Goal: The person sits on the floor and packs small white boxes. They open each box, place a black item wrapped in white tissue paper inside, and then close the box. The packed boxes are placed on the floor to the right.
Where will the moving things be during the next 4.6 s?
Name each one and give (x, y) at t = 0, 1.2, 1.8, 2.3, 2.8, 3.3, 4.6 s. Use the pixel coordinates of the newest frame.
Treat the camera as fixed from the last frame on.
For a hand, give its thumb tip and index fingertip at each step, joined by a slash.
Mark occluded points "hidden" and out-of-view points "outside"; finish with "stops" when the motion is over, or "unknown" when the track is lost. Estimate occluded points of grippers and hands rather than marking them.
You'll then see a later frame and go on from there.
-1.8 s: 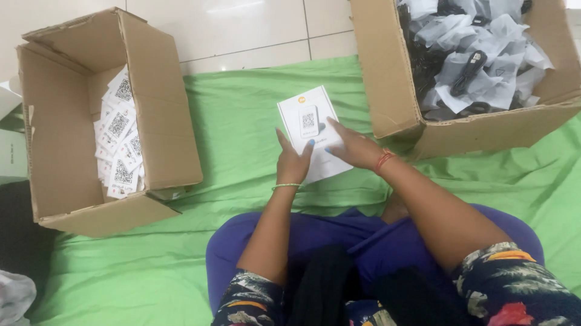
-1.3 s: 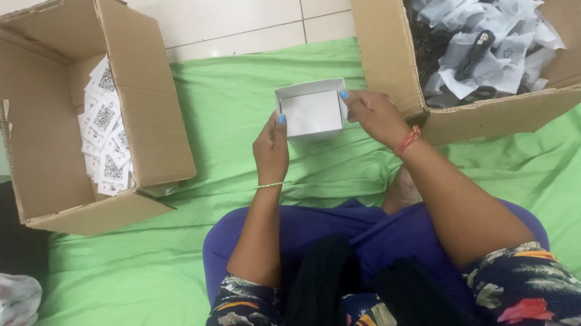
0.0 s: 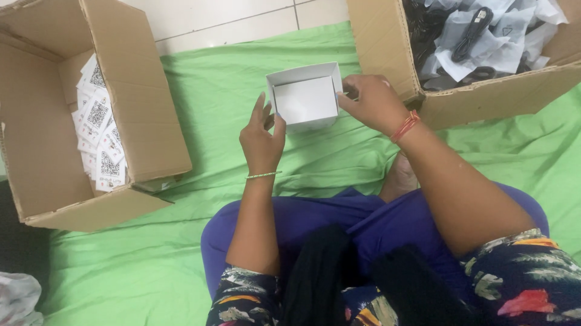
small white product box: (305, 96) (300, 106) (295, 125) (293, 70) outside (559, 125) hidden
left hand: (276, 115)/(264, 95) (288, 118)/(288, 105) (265, 110)/(273, 113) (270, 106)/(252, 82) outside (554, 91)/(550, 91) (333, 149)/(315, 124)
right hand: (337, 97)/(340, 89) (327, 118)/(318, 101) (310, 110)/(311, 108) (320, 78)/(333, 61) outside/(548, 90) outside (339, 134)/(333, 119)

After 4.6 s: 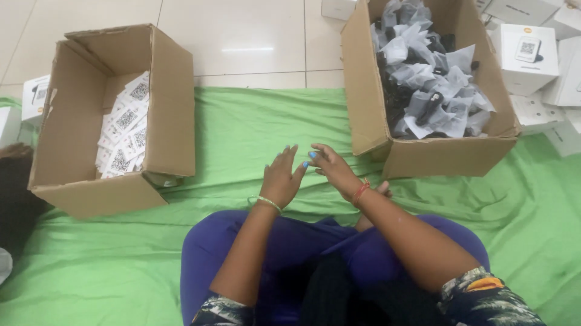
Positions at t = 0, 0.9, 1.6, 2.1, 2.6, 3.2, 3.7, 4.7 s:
small white product box: hidden (28, 265) (28, 265) (65, 244) (90, 232) (164, 152) (301, 110) (300, 121)
left hand: (305, 166)/(295, 147) (259, 144)/(252, 134) (92, 163)/(77, 162) (107, 258)/(76, 275) (111, 260)/(99, 262) (154, 185)/(144, 161) (284, 125)/(265, 116) (301, 160)/(299, 121)
right hand: (312, 156)/(310, 147) (259, 144)/(257, 142) (103, 155)/(101, 158) (119, 243)/(102, 211) (120, 236)/(130, 224) (222, 131)/(216, 121) (334, 114)/(336, 114) (321, 139)/(317, 144)

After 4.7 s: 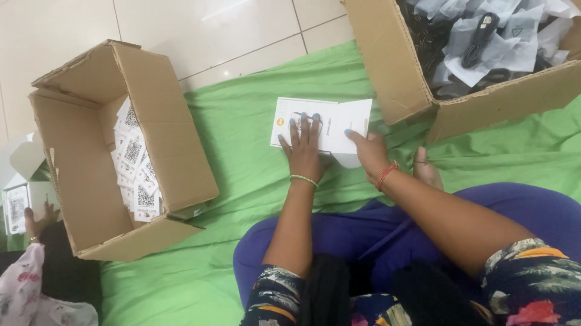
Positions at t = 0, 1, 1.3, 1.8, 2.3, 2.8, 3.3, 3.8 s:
small white product box: (318, 129) (310, 131) (308, 134) (304, 127) (308, 131) (309, 129) (313, 126) (322, 118)
left hand: (331, 163)/(314, 117) (286, 133)/(285, 122) (280, 135)/(282, 121) (275, 134)/(275, 125) (294, 149)/(271, 127) (304, 149)/(277, 123) (302, 147)/(280, 122) (301, 140)/(280, 118)
right hand: (349, 133)/(346, 138) (331, 167)/(333, 163) (328, 162)/(316, 148) (336, 168)/(333, 163) (332, 154)/(316, 148) (329, 146)/(316, 142) (318, 164)/(313, 144) (297, 133)/(297, 120)

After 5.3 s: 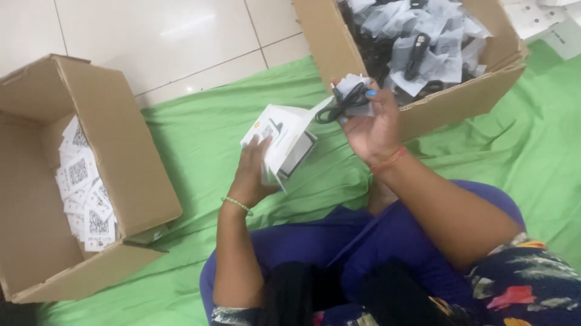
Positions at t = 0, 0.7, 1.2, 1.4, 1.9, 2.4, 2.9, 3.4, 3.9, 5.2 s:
small white product box: (281, 142) (253, 141) (253, 141) (253, 141) (253, 141) (253, 141) (263, 173) (275, 173) (256, 149) (263, 153)
black cable in white tissue wrap: (346, 101) (403, 59) (405, 55) hidden hidden hidden hidden hidden hidden hidden
left hand: (280, 187)/(265, 137) (382, 80)/(384, 66) (400, 63)/(412, 29) (373, 84)/(386, 72) (391, 39)/(411, 20) (401, 39)/(429, 24) (254, 179)/(223, 163) (277, 226)/(241, 176) (235, 176)/(229, 166) (247, 185)/(226, 165)
right hand: (371, 93)/(351, 77) (415, 66)/(401, 57) (420, 56)/(430, 52) (420, 55)/(426, 50) (404, 61)/(414, 53) (405, 64)/(420, 56) (296, 132)/(295, 116) (306, 153)/(306, 139) (293, 148)/(290, 140) (285, 153)/(271, 147)

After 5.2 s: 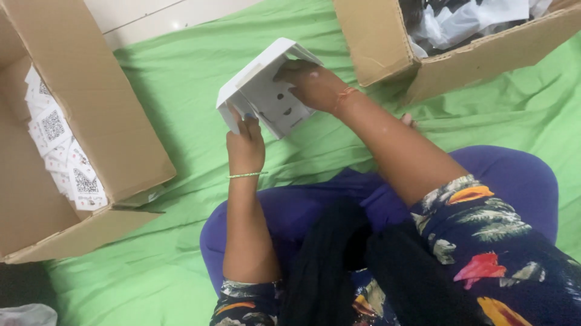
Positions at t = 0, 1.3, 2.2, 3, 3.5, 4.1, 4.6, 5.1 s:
small white product box: (271, 91) (283, 85) (284, 85) (279, 86) (280, 86) (277, 91) (281, 90) (274, 90)
left hand: (252, 122)/(228, 99) (264, 111)/(253, 101) (201, 97)/(195, 82) (235, 99)/(231, 90) (242, 100)/(242, 90) (244, 110)/(246, 101) (246, 112)/(246, 99) (256, 106)/(242, 76)
right hand: (294, 86)/(278, 79) (311, 69)/(314, 59) (315, 63)/(308, 34) (306, 61)/(306, 69) (307, 58)/(323, 82) (306, 71)/(325, 89) (308, 77)/(326, 89) (279, 137)/(272, 78)

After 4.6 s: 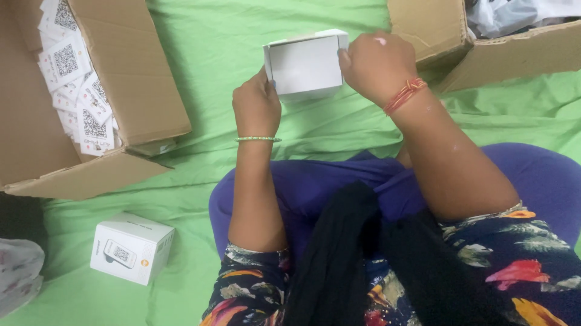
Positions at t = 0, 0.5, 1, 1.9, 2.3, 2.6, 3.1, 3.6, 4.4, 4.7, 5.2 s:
small white product box: (306, 65) (297, 64) (299, 64) outside outside outside hidden hidden hidden hidden hidden
small white product box: (132, 249) (132, 249) (132, 249) (132, 249) (132, 249) (132, 249) (141, 236) (146, 236) (286, 170) (341, 91) (338, 76)
left hand: (269, 84)/(271, 69) (279, 78)/(268, 43) (271, 60)/(263, 49) (564, 81)/(571, 40) (538, 20)/outside (274, 69)/(247, 40) (147, 237)/(117, 255) (162, 245)/(155, 239) (255, 143)/(249, 106) (276, 88)/(264, 71) (318, 97)/(285, 74)
right hand: (342, 53)/(358, 68) (301, 114)/(301, 49) (320, 29)/(321, 24) outside (546, 29)/outside (335, 83)/(334, 37) (175, 232)/(149, 210) (189, 237)/(157, 208) (352, 119)/(343, 57) (384, 79)/(378, 46) (362, 104)/(357, 96)

